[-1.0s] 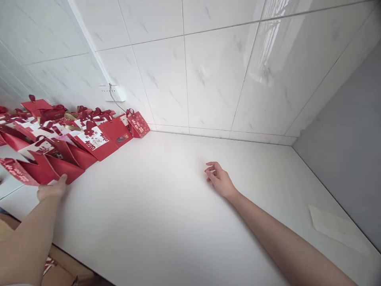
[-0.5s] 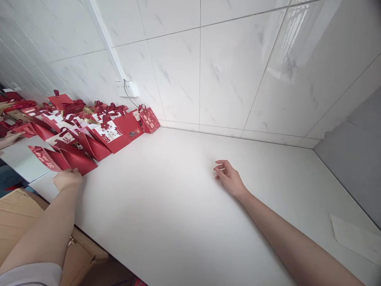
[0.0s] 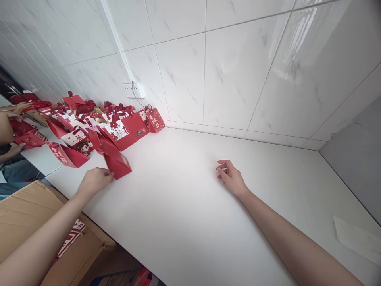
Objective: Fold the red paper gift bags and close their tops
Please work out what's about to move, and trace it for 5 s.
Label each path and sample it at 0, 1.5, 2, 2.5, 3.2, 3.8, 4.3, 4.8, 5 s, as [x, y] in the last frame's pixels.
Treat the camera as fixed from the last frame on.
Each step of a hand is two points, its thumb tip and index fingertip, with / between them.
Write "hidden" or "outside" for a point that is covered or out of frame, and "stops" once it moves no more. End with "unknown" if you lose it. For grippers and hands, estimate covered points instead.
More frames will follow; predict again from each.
red gift bag with picture window: hidden [197, 173] [197, 172] [196, 172] [205, 162] [203, 160] [205, 158] [233, 152] [257, 146]
red gift bag with picture window: [101, 143] hidden [103, 144] [130, 150] [176, 158] [176, 158] [176, 158] [204, 153] [217, 153]
red and white bag with gold handle: hidden hidden hidden hidden [113, 132] [119, 130] [139, 135] [190, 133] [199, 131]
red and white bag with red ribbon: [120, 133] [120, 133] [120, 133] [120, 133] [120, 133] [120, 133] [158, 135] [210, 127] [221, 125]
right hand: [219, 168]/[218, 164] [203, 183]/[201, 171] [203, 182]/[201, 170] [204, 183]/[203, 168] [209, 172]/[213, 162] [208, 171]/[210, 160] [209, 169]/[215, 159] [229, 161]/[254, 150] [247, 154]/[269, 150]

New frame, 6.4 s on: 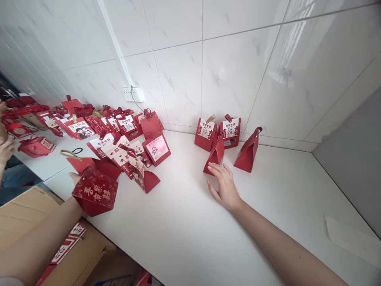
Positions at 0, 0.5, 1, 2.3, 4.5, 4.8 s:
red gift bag with picture window: [248, 154] [248, 154] [248, 154] [248, 154] hidden [221, 167]
dark red floral bag with gold lettering: hidden hidden hidden [219, 164] [301, 157] [301, 157]
gift bag with cartoon couple faces: [143, 173] hidden hidden [226, 140] [227, 136] [227, 136]
gift bag with wedding couple portrait: [123, 156] hidden hidden [199, 137] stops
gift bag with wedding couple portrait: [105, 148] hidden hidden [178, 126] stops
red gift bag with pink card: [157, 149] [157, 149] hidden [210, 127] stops
right hand: [210, 182]/[208, 167] [209, 177]/[206, 163] [195, 205]/[186, 194] [223, 168]/[222, 155] unknown

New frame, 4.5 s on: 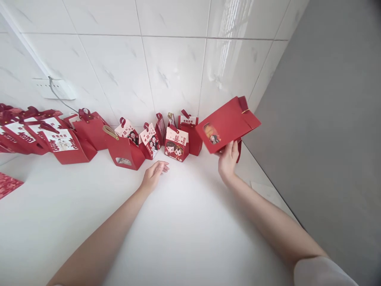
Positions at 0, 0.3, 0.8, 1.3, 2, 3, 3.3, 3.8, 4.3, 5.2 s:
red gift bag with picture window: hidden [176, 167] [179, 166] [180, 166] [184, 161] [187, 172] [185, 171] [185, 171] [183, 172] [176, 158]
left hand: [163, 165]/[168, 165] [164, 169]/[171, 163] [169, 170]/[172, 164] [167, 168]/[172, 162] [177, 175]/[170, 155] [181, 187]/[183, 179] [180, 184]/[181, 175] [180, 184]/[183, 175] [169, 172]/[166, 158] [164, 163]/[168, 155]

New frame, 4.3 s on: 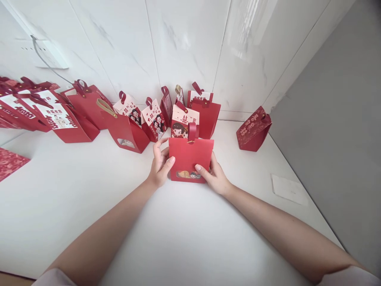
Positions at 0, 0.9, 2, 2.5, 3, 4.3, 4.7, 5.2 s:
red gift bag with picture window: [190, 160] [183, 142] [188, 143] [186, 147] [191, 145] [182, 152] [179, 150] [178, 157]
left hand: [174, 158]/[170, 141] [168, 147]/[173, 137] [185, 170]/[176, 139] [174, 164]/[177, 140] [186, 175]/[181, 141] [159, 150]/[176, 143] [163, 145]/[175, 144] [168, 150]/[178, 151]
right hand: [198, 164]/[205, 140] [193, 175]/[198, 144] [197, 171]/[193, 151] [195, 174]/[197, 148] [198, 171]/[198, 145] [194, 168]/[191, 151] [193, 175]/[193, 150] [195, 178]/[193, 153]

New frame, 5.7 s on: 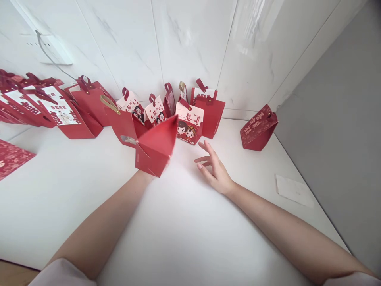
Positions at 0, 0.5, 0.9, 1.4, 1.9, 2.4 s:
red gift bag with picture window: [166, 148] [152, 142] [160, 143] [167, 146] [169, 147] [170, 147]
right hand: [200, 165]/[206, 141] [199, 167]/[198, 148] [199, 168]/[197, 149] [199, 168]/[196, 150] stops

